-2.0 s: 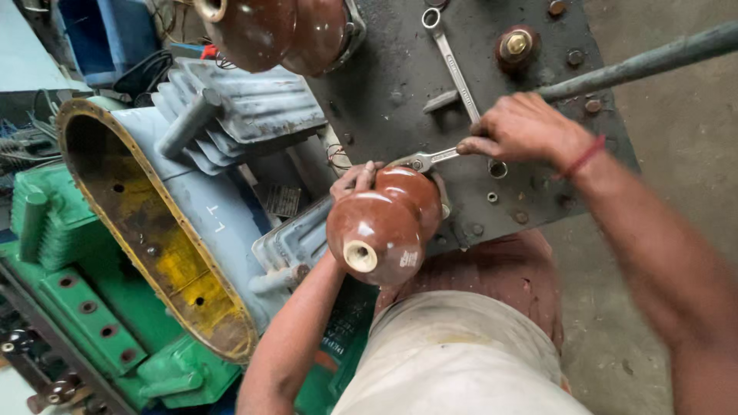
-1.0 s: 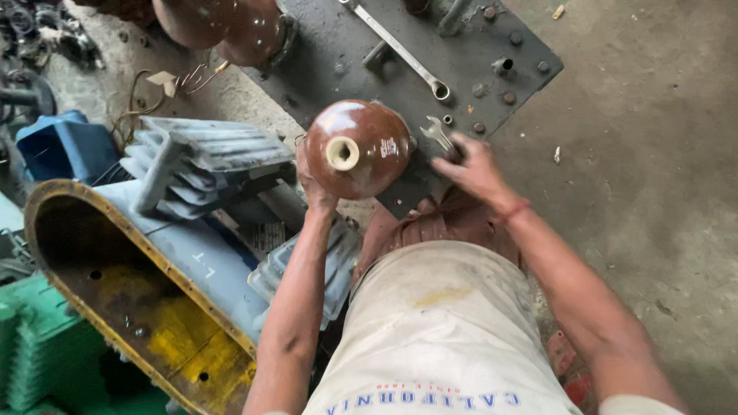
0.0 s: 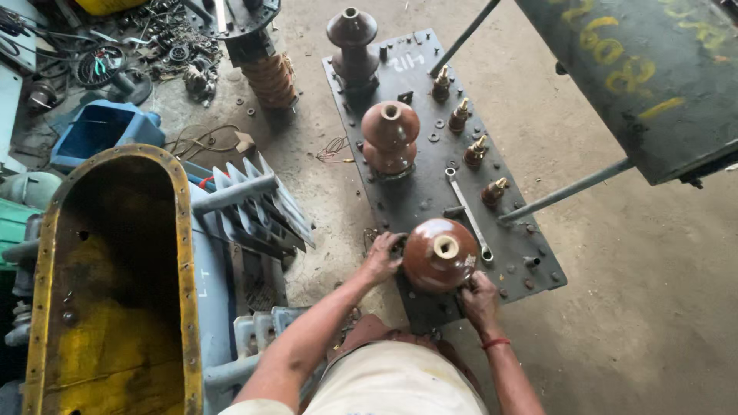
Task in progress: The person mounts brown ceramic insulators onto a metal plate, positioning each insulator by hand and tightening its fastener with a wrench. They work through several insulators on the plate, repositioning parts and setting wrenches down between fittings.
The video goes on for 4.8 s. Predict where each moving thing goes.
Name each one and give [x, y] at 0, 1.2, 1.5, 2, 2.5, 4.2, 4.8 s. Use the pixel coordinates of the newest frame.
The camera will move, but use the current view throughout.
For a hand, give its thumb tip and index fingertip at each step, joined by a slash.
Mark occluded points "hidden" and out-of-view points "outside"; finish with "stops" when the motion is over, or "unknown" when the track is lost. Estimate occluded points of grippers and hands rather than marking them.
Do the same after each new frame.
silver open-ended wrench: [468, 284] [475, 294] [476, 273] [426, 308] [469, 277] [462, 293] [465, 295]
left hand: [401, 254]/[404, 236] [397, 257]/[397, 246] [402, 260]/[398, 233] [396, 258]/[390, 227] [388, 263]/[379, 232] [380, 265]/[372, 238] [379, 262]/[373, 236]
right hand: [459, 281]/[460, 272] [470, 291]/[477, 296] [459, 277]/[462, 274] [426, 310]/[422, 312] [450, 278]/[456, 278] [451, 291]/[457, 295] [460, 294]/[476, 309]

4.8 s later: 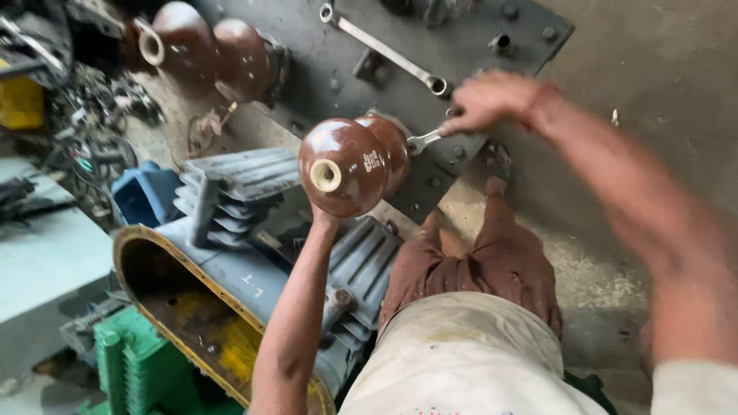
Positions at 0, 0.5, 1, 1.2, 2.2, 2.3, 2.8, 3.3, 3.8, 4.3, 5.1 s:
silver open-ended wrench: [447, 129] [464, 186] [439, 129] [449, 138] [446, 130] [449, 132] [450, 135] [437, 170] [424, 204] [420, 173] [433, 166]
left hand: [346, 164]/[321, 143] [346, 169]/[321, 149] [345, 170]/[319, 150] [349, 166]/[324, 145] [351, 177]/[328, 152] [355, 178]/[328, 153] [346, 177]/[325, 156] [354, 181]/[341, 167] [384, 137]/[379, 118] [395, 129]/[390, 116] [397, 136]/[388, 121]
right hand: [438, 136]/[473, 132] [465, 195]/[461, 187] [441, 136]/[462, 118] [437, 146]/[464, 143] [442, 136]/[481, 122] [446, 138]/[478, 124] [450, 142]/[478, 139] [399, 225]/[421, 213] [430, 216]/[432, 221] [423, 184]/[426, 188] [439, 178]/[442, 183]

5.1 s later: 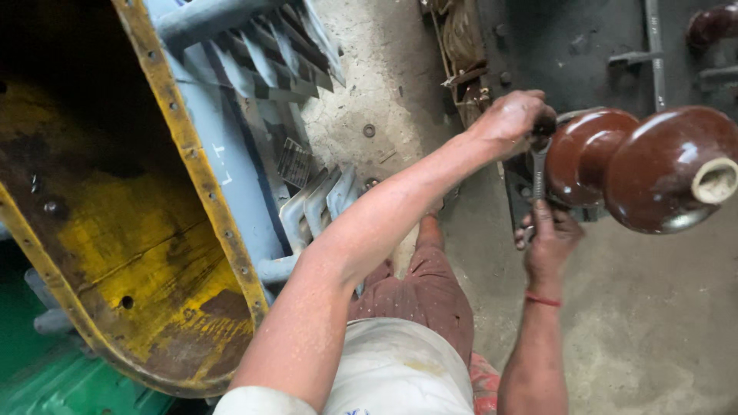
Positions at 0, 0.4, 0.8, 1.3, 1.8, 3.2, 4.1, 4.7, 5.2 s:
silver open-ended wrench: [539, 188] [539, 185] [536, 189] [534, 192] [550, 190] [555, 197] [489, 156] [499, 154] [533, 199]
left hand: [545, 140]/[557, 121] [545, 138]/[562, 119] [551, 122]/[567, 116] [547, 143]/[553, 122] [430, 104]/[438, 81] [194, 111]/[157, 88] [185, 107]/[148, 83] [186, 117]/[142, 89] [186, 110]/[142, 85]
right hand: [538, 203]/[530, 207] [529, 197]/[520, 203] [459, 107]/[454, 104] [533, 206]/[517, 212] [550, 205]/[535, 217] [554, 203]/[537, 218] [479, 179]/[471, 183] [461, 118]/[481, 117] [528, 206]/[505, 216]

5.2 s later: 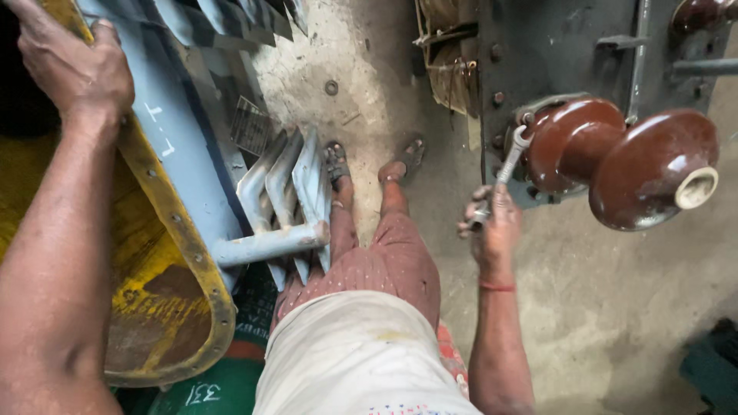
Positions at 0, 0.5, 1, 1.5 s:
silver open-ended wrench: [504, 176] [524, 168] [529, 177] [511, 171]
left hand: [98, 44]/[25, 3] [96, 44]/[51, 14] [100, 58]/[49, 24] [102, 61]/[46, 26]
right hand: [498, 183]/[475, 192] [526, 181]/[516, 197] [519, 185]/[511, 201] [514, 181]/[501, 199]

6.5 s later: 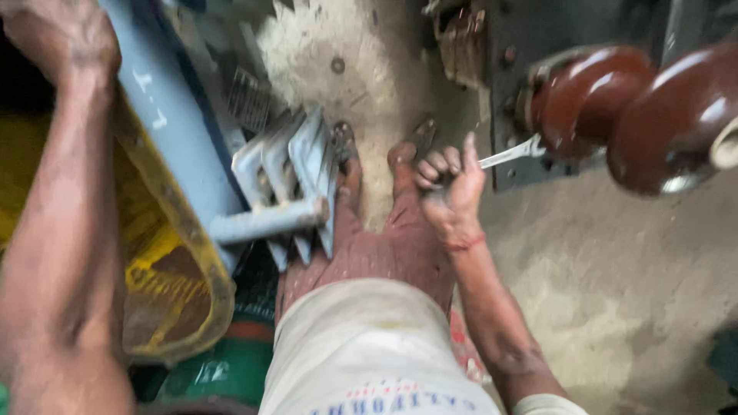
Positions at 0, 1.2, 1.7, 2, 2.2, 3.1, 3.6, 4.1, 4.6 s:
silver open-ended wrench: [487, 163] [486, 152] [467, 11] outside [447, 2] [500, 45] [496, 58] [495, 49] [487, 49]
right hand: [474, 138]/[462, 176] [484, 177]/[474, 173] outside/[454, 5] outside outside [521, 16]/[493, 34] [514, 40]/[488, 50] [511, 34]/[486, 40] [503, 34]/[478, 38]

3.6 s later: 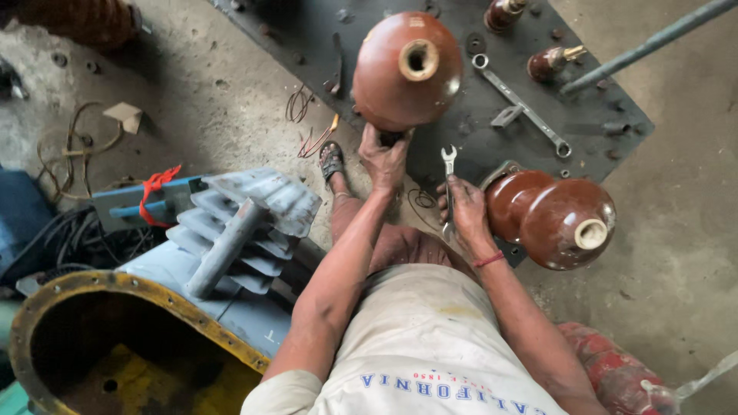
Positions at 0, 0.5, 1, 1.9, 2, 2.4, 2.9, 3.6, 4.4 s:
silver open-ended wrench: [450, 193] [446, 189] [440, 190] [452, 182] [452, 181] [442, 186] [456, 183] [482, 196] [454, 179]
left hand: [407, 131]/[390, 120] [406, 131]/[395, 120] [400, 131]/[386, 117] [438, 155]/[448, 122] [428, 158]/[441, 123] [352, 95]/[353, 62] [380, 113]/[380, 90] [399, 110]/[402, 78] [385, 74]/[392, 55]
right hand: [453, 178]/[441, 191] [448, 177]/[436, 187] [443, 178]/[431, 188] [458, 176]/[445, 179] [457, 174]/[443, 177] [448, 176]/[435, 181] [463, 144]/[458, 149] [488, 165]/[480, 170] [457, 171]/[445, 175]

